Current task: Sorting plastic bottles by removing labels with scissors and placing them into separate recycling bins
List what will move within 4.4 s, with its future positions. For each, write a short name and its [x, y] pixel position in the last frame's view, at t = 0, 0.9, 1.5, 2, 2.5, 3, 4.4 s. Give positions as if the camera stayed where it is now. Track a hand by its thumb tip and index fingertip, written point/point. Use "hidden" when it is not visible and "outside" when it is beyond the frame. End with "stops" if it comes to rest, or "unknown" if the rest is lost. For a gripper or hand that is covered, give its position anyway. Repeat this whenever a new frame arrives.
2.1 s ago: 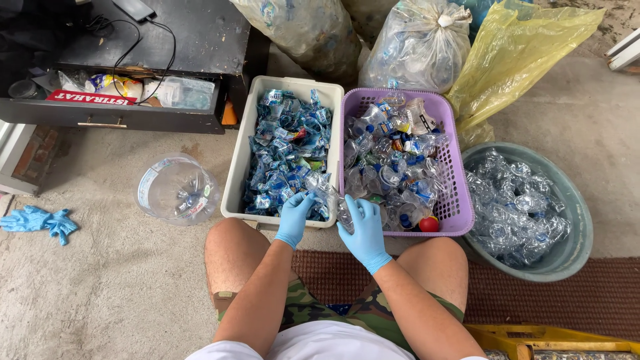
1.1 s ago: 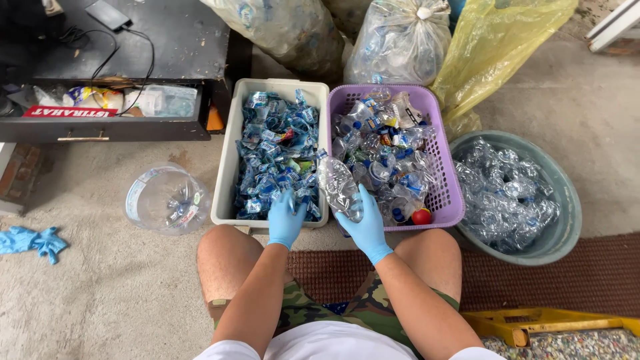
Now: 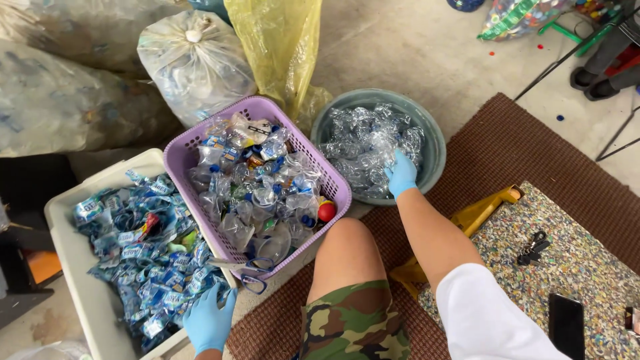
clear plastic bottle: [382, 146] [367, 133] hidden hidden hidden hidden hidden
clear plastic bottle with blue neck ring: hidden hidden [219, 151] [219, 151] [213, 150] [204, 148] [230, 315]
blue bottle label with orange patch: hidden hidden hidden [212, 143] [210, 144] [200, 140] [237, 304]
left hand: [234, 289]/[217, 285] [236, 288]/[221, 283] [225, 301]/[226, 304] [221, 301]/[224, 300] [218, 302]/[223, 303] [216, 304]/[224, 301] [196, 304]/[209, 277]
right hand: [397, 150]/[401, 153] [363, 142]/[373, 131] [254, 192]/[254, 183] [227, 165]/[238, 155] [225, 158]/[231, 143] [216, 149]/[223, 139] [245, 315]/[229, 283]

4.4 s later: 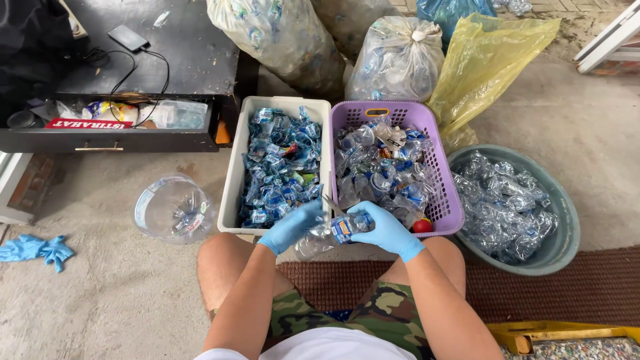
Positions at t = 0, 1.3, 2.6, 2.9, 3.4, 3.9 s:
clear plastic bottle with blue neck ring: [331, 234] [293, 205] stops
blue-handled scissors: [334, 207] [331, 238] [324, 241] stops
blue bottle label with orange patch: [347, 227] [290, 196] stops
left hand: [317, 209]/[329, 200] [280, 188]/[290, 200] [287, 205]/[289, 199] [292, 208]/[292, 198] [296, 207]/[293, 195] [299, 205]/[296, 197]
right hand: [348, 238]/[348, 210] [331, 245]/[326, 239] [326, 246]/[322, 249] [324, 246]/[321, 246] stops

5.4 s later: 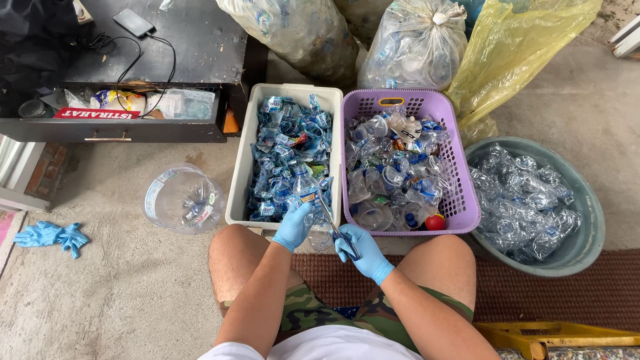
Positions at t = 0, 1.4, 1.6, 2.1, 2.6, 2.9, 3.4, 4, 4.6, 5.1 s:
clear plastic bottle with blue neck ring: [310, 202] [310, 204] [310, 204] [318, 205] [342, 202] [348, 199] [363, 198] [479, 198] [532, 195] [537, 200]
blue-handled scissors: [336, 230] [358, 213] [356, 213] [360, 218] stops
blue bottle label with orange patch: [308, 194] [304, 190] [305, 190] [313, 192] [323, 201] [286, 197] hidden hidden hidden hidden
left hand: [312, 202]/[312, 195] [302, 193]/[299, 196] [304, 191]/[302, 190] [314, 191]/[312, 193] [327, 204]/[327, 203] [297, 200]/[288, 190] [330, 214]/[324, 201] [334, 219]/[325, 210] [333, 215]/[329, 214] [335, 215]/[326, 209]
right hand: [334, 239]/[336, 238] [358, 224]/[364, 214] [358, 225]/[364, 216] [334, 231]/[342, 209] [340, 231]/[360, 196] [342, 230]/[365, 197] [357, 220]/[379, 196] [475, 205]/[490, 204] [531, 200]/[550, 203] [561, 201]/[577, 217]

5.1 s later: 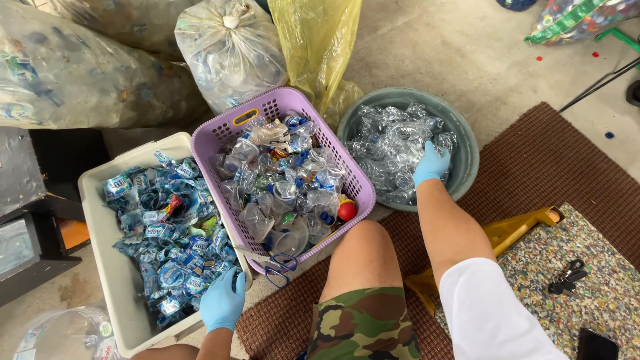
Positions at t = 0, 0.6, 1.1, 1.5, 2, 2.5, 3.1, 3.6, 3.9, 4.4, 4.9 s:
crumpled clear plastic bottle: hidden hidden hidden hidden [305, 190] [259, 253] [253, 309] [260, 327] [248, 305] [217, 289] [213, 288]
blue-handled scissors: [269, 264] [269, 264] [269, 264] [269, 264] [269, 264] [269, 264] [269, 264] [269, 264] [269, 264] [266, 267] [258, 289]
blue and white bottle label: hidden hidden hidden hidden hidden [254, 246] [258, 293] [261, 309] [243, 291] [210, 282] [205, 282]
left hand: [242, 274]/[234, 269] [235, 283]/[245, 291] [235, 282]/[234, 297] [235, 280]/[235, 294] [233, 283]/[233, 296] [215, 280]/[205, 267] [259, 313]/[263, 296] [240, 345]/[280, 331] [218, 295]/[255, 279] [194, 294]/[214, 272] [187, 291]/[206, 276]
right hand: [429, 143]/[448, 149] [312, 189]/[311, 177] [321, 179]/[321, 181] [314, 196]/[316, 189] [308, 195]/[315, 189] [273, 250]/[268, 230] [274, 279]/[262, 271] [275, 286]/[255, 279] [260, 265]/[240, 250] [279, 275]/[277, 264] [262, 302]/[255, 287]

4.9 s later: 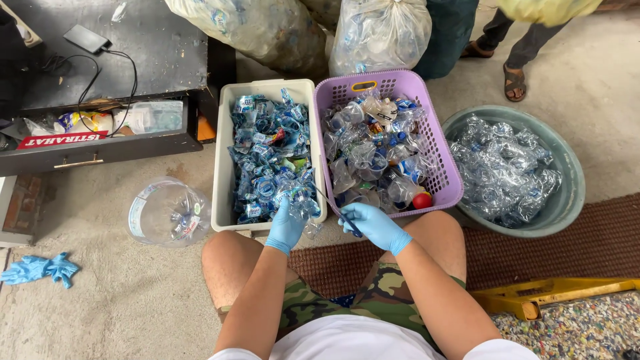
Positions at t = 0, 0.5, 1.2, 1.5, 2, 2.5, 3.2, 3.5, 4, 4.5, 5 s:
crumpled clear plastic bottle: [300, 203] [297, 203] [297, 199] [293, 196] [298, 199] [309, 204] [297, 203] [297, 202] [306, 203] [321, 203] [326, 210]
blue-handled scissors: [341, 215] [330, 229] [328, 228] [325, 228] [325, 229] [327, 225] [339, 201] [336, 205] stops
blue and white bottle label: [296, 195] [291, 196] [288, 197] [286, 196] [292, 200] [307, 209] [290, 199] [289, 198] [300, 199] [316, 202] [315, 208]
left hand: [285, 193]/[295, 193] [279, 194]/[286, 196] [292, 203]/[292, 187] [301, 206]/[295, 184] [305, 208]/[297, 188] [320, 219]/[304, 193] [295, 206]/[286, 200] [294, 203]/[284, 199] [303, 192]/[300, 191] [301, 200]/[309, 193] [314, 204]/[313, 210]
right hand: [343, 225]/[339, 213] [331, 235]/[328, 226] [331, 235]/[329, 230] [324, 236]/[322, 227] [323, 236]/[323, 229] [323, 227]/[325, 224] [343, 212]/[344, 202] [341, 216]/[342, 210] [316, 231]/[321, 203] [324, 223]/[327, 196] [323, 221]/[332, 193]

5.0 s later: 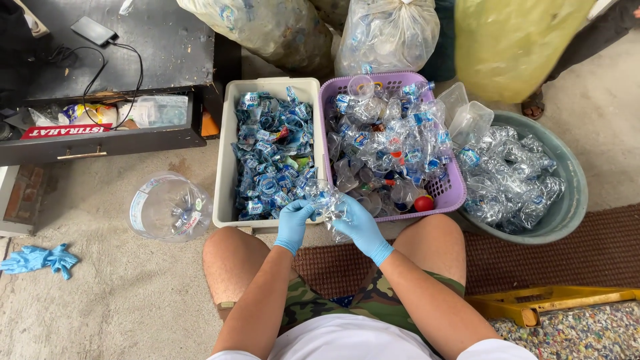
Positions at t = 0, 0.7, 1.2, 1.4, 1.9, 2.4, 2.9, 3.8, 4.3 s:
crumpled clear plastic bottle: [329, 208] [326, 205] [336, 202] [340, 199] [395, 176] [502, 187] [529, 178] hidden hidden
blue and white bottle label: [318, 206] [315, 202] [282, 199] hidden hidden hidden hidden hidden hidden
left hand: [317, 202]/[316, 208] [320, 201]/[313, 206] [289, 202]/[285, 203] [284, 197]/[252, 188] [330, 217]/[319, 208] stops
right hand: [327, 219]/[336, 191] [329, 223]/[328, 199] [332, 220]/[342, 196] [337, 207]/[348, 192] [400, 181]/[409, 172] [509, 189]/[514, 186] [541, 182]/[563, 177] [397, 164]/[414, 150] [398, 169]/[400, 165]

